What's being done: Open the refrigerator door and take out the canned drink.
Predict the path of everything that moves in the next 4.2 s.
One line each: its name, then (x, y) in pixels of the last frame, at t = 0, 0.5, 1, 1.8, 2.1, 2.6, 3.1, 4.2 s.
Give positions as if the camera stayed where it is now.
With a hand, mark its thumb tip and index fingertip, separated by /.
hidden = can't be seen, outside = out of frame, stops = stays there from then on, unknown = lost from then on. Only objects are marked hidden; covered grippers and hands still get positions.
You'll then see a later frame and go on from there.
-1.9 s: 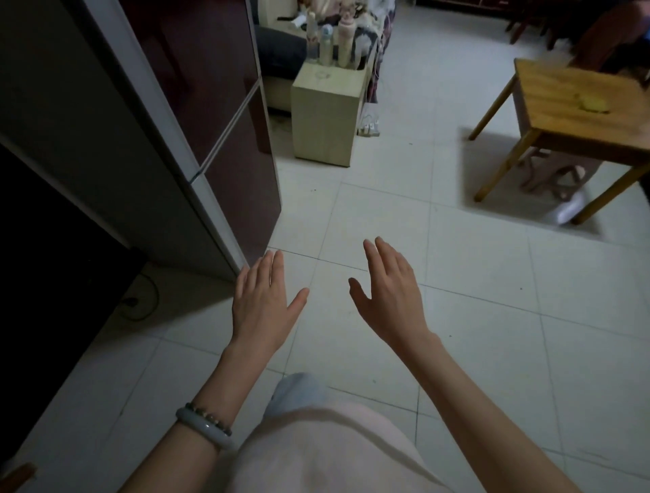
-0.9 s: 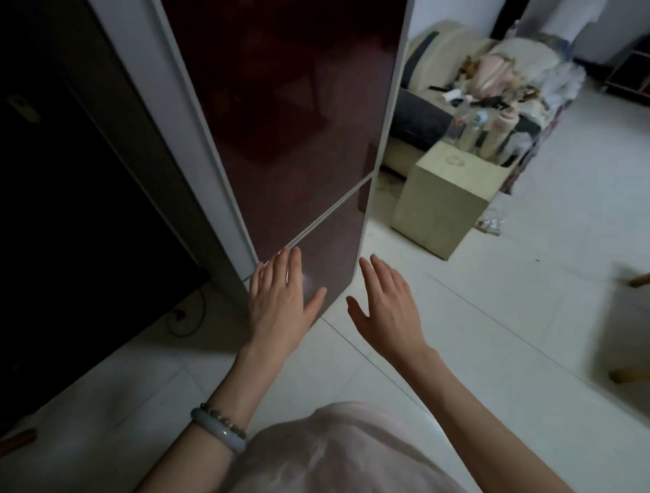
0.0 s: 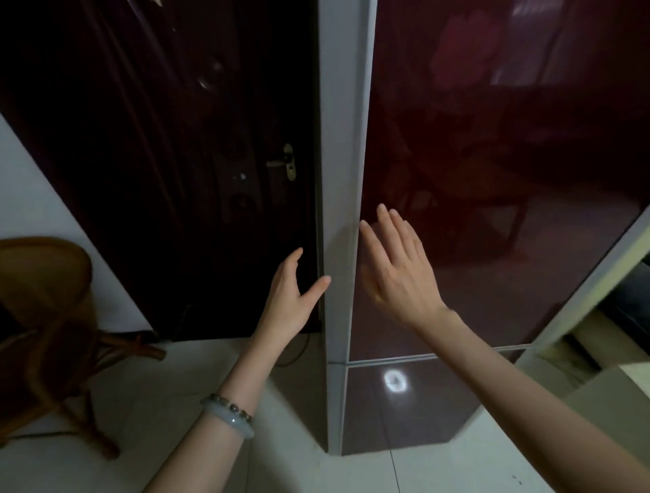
dark red upper refrigerator door: (487, 163) (489, 158) (510, 174) outside outside outside outside outside
left hand: (327, 276)/(300, 245) (337, 254)/(319, 233) (346, 276)/(334, 272) outside outside outside outside outside
right hand: (369, 263)/(370, 222) (361, 263)/(356, 221) (361, 304)/(366, 242) outside outside outside outside outside

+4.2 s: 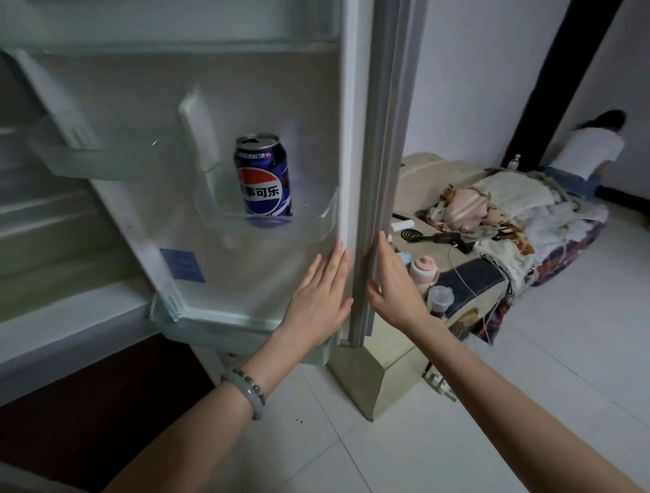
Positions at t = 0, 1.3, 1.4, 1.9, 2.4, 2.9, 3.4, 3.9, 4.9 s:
dark red upper refrigerator door: (239, 147) (239, 143) (240, 139) (210, 134) (210, 134) (210, 134) (210, 134) (210, 134) (242, 145)
blue Pepsi can: (263, 180) (263, 180) (263, 180) (263, 180) (271, 171) (266, 153) (236, 168) (248, 316) (357, 291)
left hand: (351, 297)/(342, 249) (357, 270)/(351, 227) (355, 269)/(347, 224) (266, 235)/(259, 189) (285, 176)/(246, 149) (286, 162)/(258, 141) (261, 182)/(232, 148) (271, 335)/(241, 281) (380, 302)/(334, 274)
right hand: (371, 279)/(381, 231) (378, 264)/(379, 219) (370, 265)/(378, 218) (296, 198)/(318, 141) (285, 183)/(300, 158) (283, 169)/(272, 152) (265, 192)/(245, 142) (285, 362)/(266, 290) (385, 247)/(395, 213)

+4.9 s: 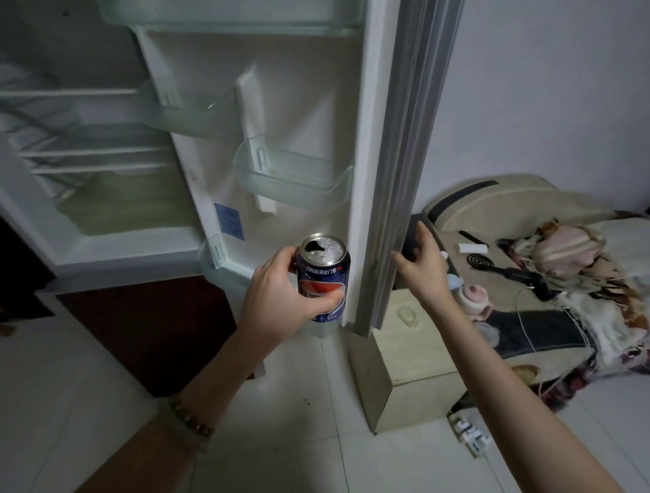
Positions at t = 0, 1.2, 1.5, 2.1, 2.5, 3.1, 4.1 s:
dark red upper refrigerator door: (295, 127) (238, 194) (145, 210) outside outside outside outside
blue Pepsi can: (323, 278) (192, 359) (44, 426) outside outside outside outside
left hand: (340, 294)/(308, 256) (230, 380)/(177, 335) (97, 436)/(11, 407) outside outside outside outside
right hand: (387, 250)/(414, 220) (305, 340)/(295, 295) (203, 369)/(162, 345) outside outside outside outside

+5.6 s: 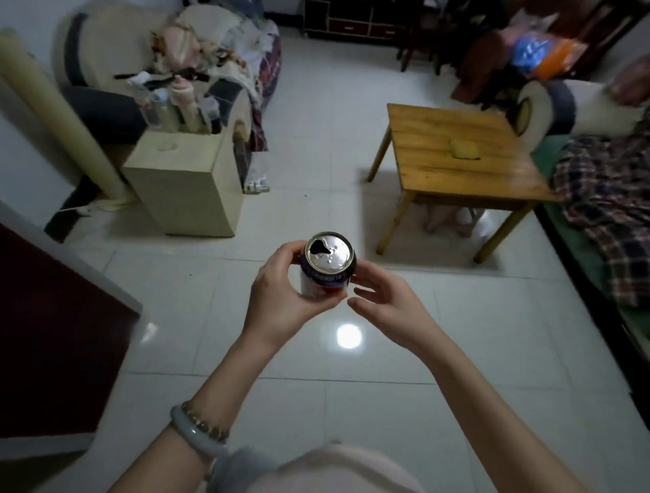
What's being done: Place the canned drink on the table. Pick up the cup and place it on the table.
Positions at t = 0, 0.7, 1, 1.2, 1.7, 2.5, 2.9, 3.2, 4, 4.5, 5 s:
blue Pepsi can: (328, 264) (535, 201) (558, 155) (566, 138) (586, 110) (534, 104) (502, 122) (484, 145) (477, 156) (507, 124) hidden
left hand: (346, 292)/(317, 251) (544, 229)/(531, 188) (567, 176)/(555, 142) (575, 158)/(565, 127) (592, 126)/(583, 102) (542, 116)/(526, 101) (511, 129)/(497, 118) (492, 152)/(478, 143) (481, 167)/(463, 158) (491, 129)/(479, 112) (498, 114)/(483, 95)
right hand: (352, 300)/(339, 260) (535, 237)/(537, 204) (558, 189)/(559, 160) (565, 169)/(565, 143) (589, 136)/(583, 116) (546, 120)/(533, 109) (514, 135)/(501, 128) (495, 155)/(484, 149) (490, 163)/(478, 157) (514, 122)/(504, 108) (512, 100)/(499, 82)

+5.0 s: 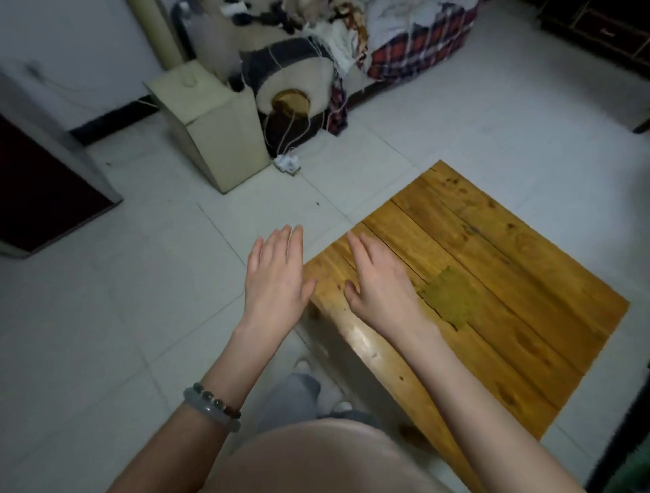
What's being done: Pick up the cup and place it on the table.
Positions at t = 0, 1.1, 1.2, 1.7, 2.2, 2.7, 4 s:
left hand: (310, 283)/(293, 232) (20, 193)/outside (19, 176)/outside (18, 90)/outside (24, 49)/(4, 17) (38, 5)/outside (176, 80)/(184, 72)
right hand: (349, 281)/(351, 231) (62, 183)/(43, 142) (57, 171)/(39, 130) (47, 85)/(36, 49) (50, 50)/(49, 22) (49, 9)/outside (179, 76)/(193, 74)

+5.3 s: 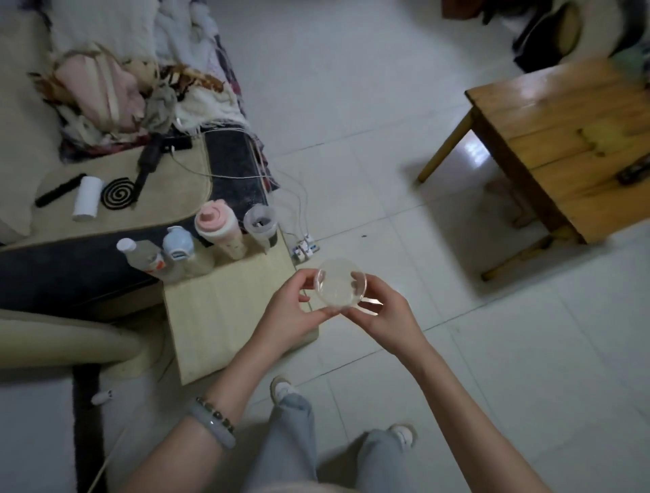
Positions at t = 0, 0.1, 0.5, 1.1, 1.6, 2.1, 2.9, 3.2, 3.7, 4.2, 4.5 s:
clear plastic cup: (339, 285) (382, 292) (628, 353) outside outside outside outside outside outside outside outside
left hand: (340, 308)/(327, 277) (387, 317)/(372, 285) (633, 384)/(616, 343) outside outside outside outside outside outside outside outside
right hand: (337, 307)/(347, 275) (384, 315)/(392, 284) (632, 381)/outside outside outside outside outside outside outside outside outside

